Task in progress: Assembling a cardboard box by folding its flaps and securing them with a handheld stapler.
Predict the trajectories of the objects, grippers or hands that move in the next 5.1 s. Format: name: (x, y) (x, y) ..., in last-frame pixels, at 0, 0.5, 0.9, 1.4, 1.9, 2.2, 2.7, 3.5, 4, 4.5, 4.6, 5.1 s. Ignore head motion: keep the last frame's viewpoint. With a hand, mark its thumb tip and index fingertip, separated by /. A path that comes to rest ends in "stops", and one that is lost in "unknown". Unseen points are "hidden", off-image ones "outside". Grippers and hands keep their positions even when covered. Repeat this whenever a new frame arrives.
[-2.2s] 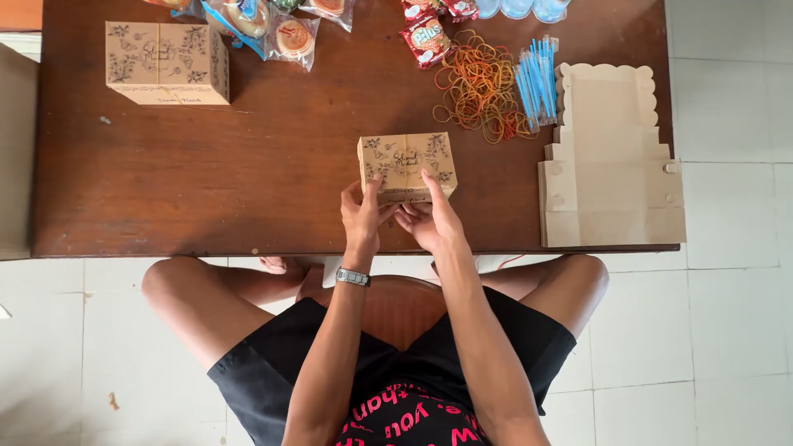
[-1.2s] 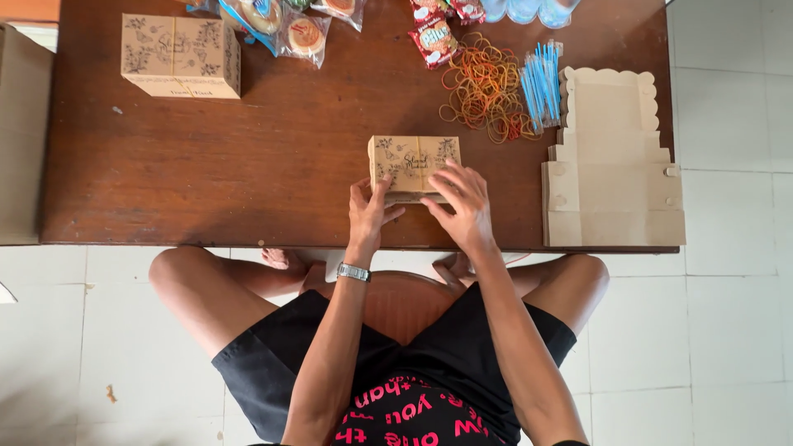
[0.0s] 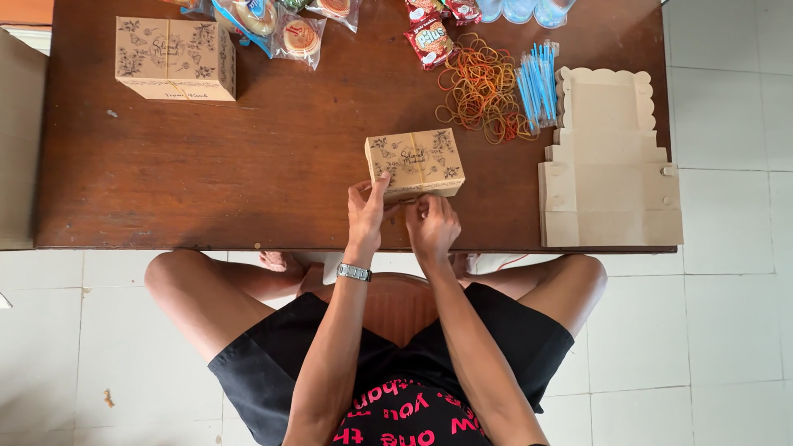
printed cardboard box with rubber band: (414, 164) (414, 166) (415, 167) (413, 170) (413, 171) (408, 171) (266, 140) (158, 122) (158, 122) (160, 119) stops
left hand: (392, 168)/(375, 184) (394, 168)/(376, 184) (389, 169)/(369, 178) (372, 173)/(357, 160) (386, 186)/(368, 159) (374, 184)/(365, 160) (219, 150)/(212, 128) (107, 128)/(109, 105) (106, 121)/(106, 97) (113, 114)/(111, 79) stops
right hand: (420, 204)/(420, 208) (416, 207)/(416, 213) (426, 211)/(427, 210) (460, 176)/(468, 159) (408, 190)/(461, 161) (447, 180)/(452, 164) (293, 160)/(314, 132) (199, 142)/(213, 110) (185, 116)/(222, 89) (190, 110)/(218, 84) (190, 110)/(218, 82) (202, 108)/(221, 83)

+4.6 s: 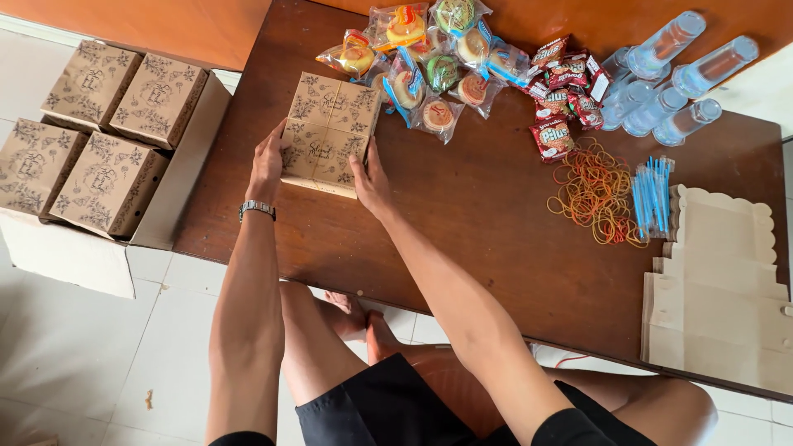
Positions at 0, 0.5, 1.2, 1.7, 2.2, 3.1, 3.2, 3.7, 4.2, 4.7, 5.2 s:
printed cardboard box with rubber band: (321, 157) (321, 155) (327, 142) stops
flat scalloped cardboard box blank: (719, 287) (719, 287) (719, 287) (719, 287) (719, 287) (719, 287) (719, 287) (724, 277) (722, 269) (729, 255) outside
left hand: (288, 147)/(293, 120) (289, 148)/(296, 119) (417, 223)/(426, 204) (542, 274)/(547, 250) (534, 275)/(539, 248) (526, 278)/(532, 250) (526, 278)/(531, 251) (527, 279)/(533, 253) (661, 318)/(666, 291) (639, 316)/(654, 290) (647, 318)/(654, 287)
right hand: (349, 155)/(370, 134) (353, 154)/(369, 135) (473, 256)/(471, 235) (560, 278)/(562, 264) (673, 280)/(706, 259) (657, 291)/(682, 271) (660, 291)/(682, 270) (684, 284)/(675, 277) (711, 283)/(699, 289) outside/(786, 289) outside

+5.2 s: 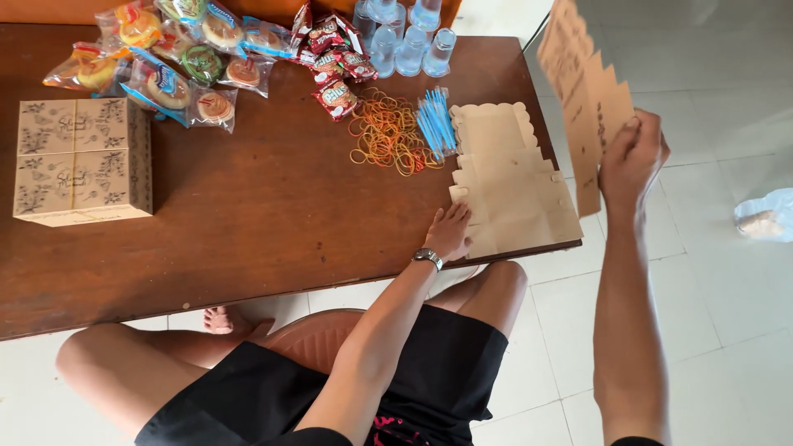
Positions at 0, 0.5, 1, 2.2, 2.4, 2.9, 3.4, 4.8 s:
flat scalloped cardboard box blank: (585, 105) (422, 104) (329, 196) (315, 201) (315, 200) (315, 199) stops
left hand: (471, 238)/(470, 211) (373, 207)/(388, 197) (276, 259)/(285, 253) (322, 283)/(315, 254) (320, 281)/(312, 257) (297, 281)/(301, 264) (271, 284)/(276, 267) (258, 249)/(243, 240)
right hand: (638, 124)/(626, 122) (412, 160)/(417, 134) (301, 262)/(301, 233) (346, 280)/(350, 251) (349, 280)/(350, 251) (367, 266)/(353, 247) (372, 267)/(358, 248) (383, 227)/(384, 217)

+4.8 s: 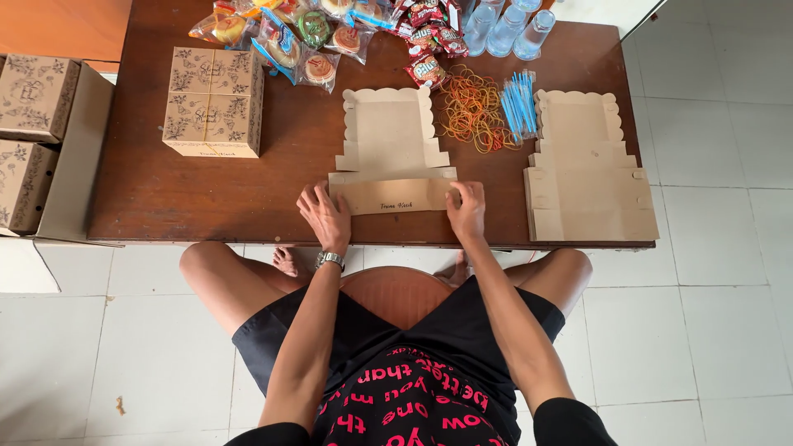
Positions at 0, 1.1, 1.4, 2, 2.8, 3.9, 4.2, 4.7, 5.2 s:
flat scalloped cardboard box blank: (392, 154) (388, 152) (389, 151) (389, 150) (394, 150) (398, 166) (399, 164) (401, 178) (399, 180)
left hand: (337, 195)/(326, 184) (404, 226)/(388, 199) (374, 225)/(356, 199) (371, 230)/(356, 202) (373, 224)/(356, 199) (368, 225)/(363, 188) (368, 219)/(362, 192) (352, 217)/(349, 208) (347, 186)/(335, 187)
right hand: (450, 193)/(453, 183) (448, 196)/(443, 189) (448, 196)/(444, 190) (349, 236)/(358, 205) (408, 222)/(423, 194) (436, 231)/(436, 204) (435, 229)/(434, 205) (453, 207)/(455, 208) (448, 177)/(458, 169)

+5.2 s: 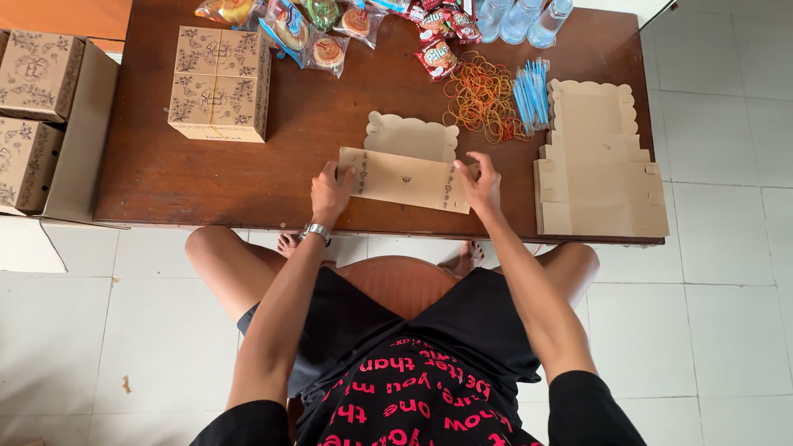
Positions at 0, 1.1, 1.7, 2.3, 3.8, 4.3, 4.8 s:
left hand: (354, 171)/(342, 171) (459, 213)/(453, 184) (380, 201)/(370, 173) (375, 209)/(371, 176) (376, 196)/(370, 178) (392, 199)/(390, 159) (394, 204)/(400, 197)
right hand: (456, 164)/(467, 156) (453, 168)/(461, 170) (454, 170)/(461, 169) (356, 193)/(369, 169) (428, 204)/(429, 186) (421, 179)/(418, 161) (413, 132)/(411, 107)

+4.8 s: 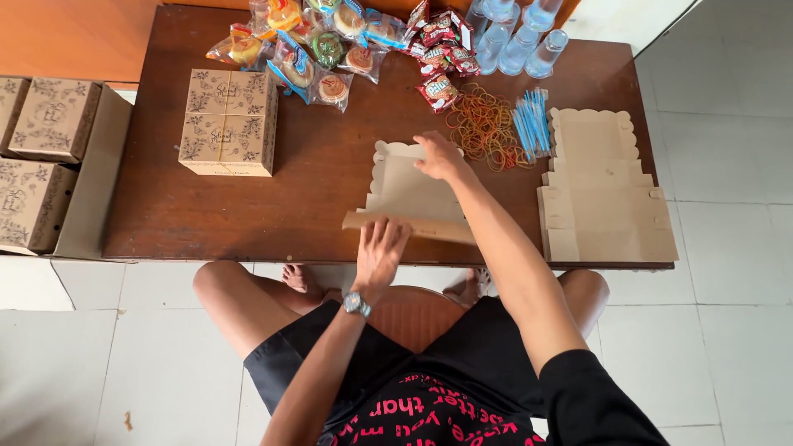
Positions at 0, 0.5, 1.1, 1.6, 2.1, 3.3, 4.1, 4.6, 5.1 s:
flat scalloped cardboard box blank: (415, 197) (414, 208) (411, 212) (414, 213) (417, 214) (418, 213) (420, 216) (415, 214) (415, 211)
left hand: (400, 236)/(406, 229) (405, 272)/(405, 255) (411, 260)/(404, 255) (427, 174)/(413, 155) (400, 180)/(389, 154) (401, 179)/(389, 155) (403, 185)/(394, 167) (430, 283)/(429, 258) (422, 284)/(427, 256)
right hand: (416, 162)/(415, 138) (425, 161)/(417, 137) (404, 181)/(410, 156) (412, 186)/(413, 156) (411, 173)/(413, 155) (438, 176)/(449, 157) (418, 162)/(421, 158) (419, 161)/(421, 150) (420, 154)/(419, 152)

